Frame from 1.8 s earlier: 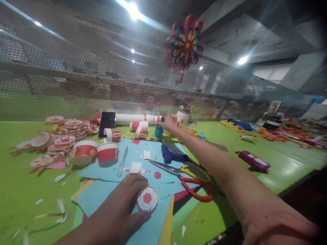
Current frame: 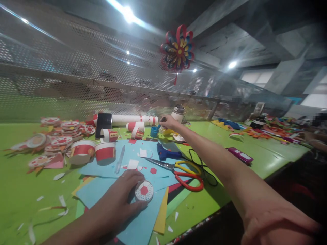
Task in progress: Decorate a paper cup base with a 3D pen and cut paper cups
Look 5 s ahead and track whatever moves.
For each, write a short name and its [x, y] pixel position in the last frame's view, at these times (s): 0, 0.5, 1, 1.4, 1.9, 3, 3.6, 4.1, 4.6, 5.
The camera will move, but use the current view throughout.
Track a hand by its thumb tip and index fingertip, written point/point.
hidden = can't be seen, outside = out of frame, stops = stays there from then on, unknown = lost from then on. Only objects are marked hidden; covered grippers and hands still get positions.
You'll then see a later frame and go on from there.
black pen with blue-coated tip: [161, 123] [162, 122] [172, 122] [174, 136] [175, 148] [165, 168] [160, 170] [159, 174] stops
left hand: [144, 201]/[146, 185] [145, 203]/[144, 187] [145, 204]/[144, 188] [142, 203]/[143, 183] [145, 203]/[146, 180] [146, 208]/[145, 177] [147, 207]/[149, 183] stops
right hand: [158, 119]/[159, 117] [161, 118]/[162, 116] [170, 117]/[171, 116] [178, 128]/[176, 128] [178, 135]/[178, 142] [163, 159]/[166, 162] [160, 164]/[160, 165] [156, 169]/[159, 173] [156, 172]/[157, 174] [154, 173]/[156, 175]

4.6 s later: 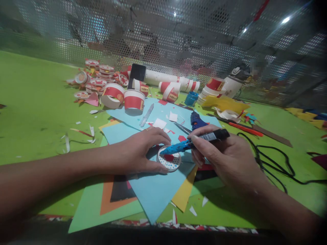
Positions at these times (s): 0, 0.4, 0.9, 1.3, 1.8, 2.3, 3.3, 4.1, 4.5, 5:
black pen with blue-coated tip: [194, 143] [193, 143] [193, 143] [193, 143] [201, 138] [196, 144] [197, 139] [193, 145] [192, 147] [211, 141]
right hand: [191, 137]/[191, 142] [189, 139]/[190, 143] [189, 139]/[189, 143] [188, 140]/[188, 144] [199, 131]/[197, 136] [192, 140]/[192, 144] [197, 131]/[198, 137] [187, 142]/[189, 145] [186, 146]/[186, 148] [204, 133]/[203, 139]

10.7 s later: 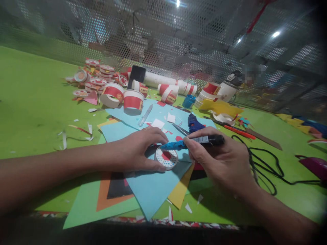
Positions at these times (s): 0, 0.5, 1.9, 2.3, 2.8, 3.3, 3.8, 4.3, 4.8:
black pen with blue-coated tip: [191, 143] [194, 143] [193, 143] [193, 143] [192, 143] [191, 141] [202, 141] [194, 144] [193, 143]
right hand: [186, 141]/[189, 143] [190, 137]/[193, 143] [189, 139]/[190, 143] [189, 140]/[191, 144] [188, 138]/[190, 144] [183, 137]/[189, 145] [196, 135]/[198, 143] [189, 139]/[191, 145] [187, 140]/[190, 146]

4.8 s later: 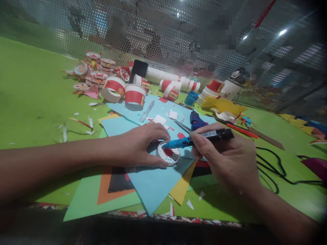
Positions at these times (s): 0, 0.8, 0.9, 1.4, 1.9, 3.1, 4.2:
black pen with blue-coated tip: [197, 140] [195, 140] [194, 139] [205, 135] [197, 140] [194, 138] [200, 139]
right hand: [191, 136]/[193, 142] [188, 139]/[189, 141] [187, 138]/[188, 141] [201, 128]/[202, 140] [194, 135]/[194, 142] [189, 132]/[192, 141] [196, 131]/[198, 139]

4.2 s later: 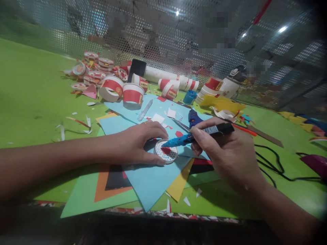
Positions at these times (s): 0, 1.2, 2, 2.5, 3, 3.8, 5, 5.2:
black pen with blue-coated tip: [197, 137] [197, 136] [194, 139] [193, 141] [211, 132] [195, 136] [193, 136] [206, 132]
right hand: [193, 129]/[194, 137] [192, 128]/[194, 136] [188, 134]/[188, 140] [185, 138]/[186, 141] [200, 127]/[202, 134] [188, 131]/[192, 140] [184, 132]/[191, 142] [199, 123]/[204, 138]

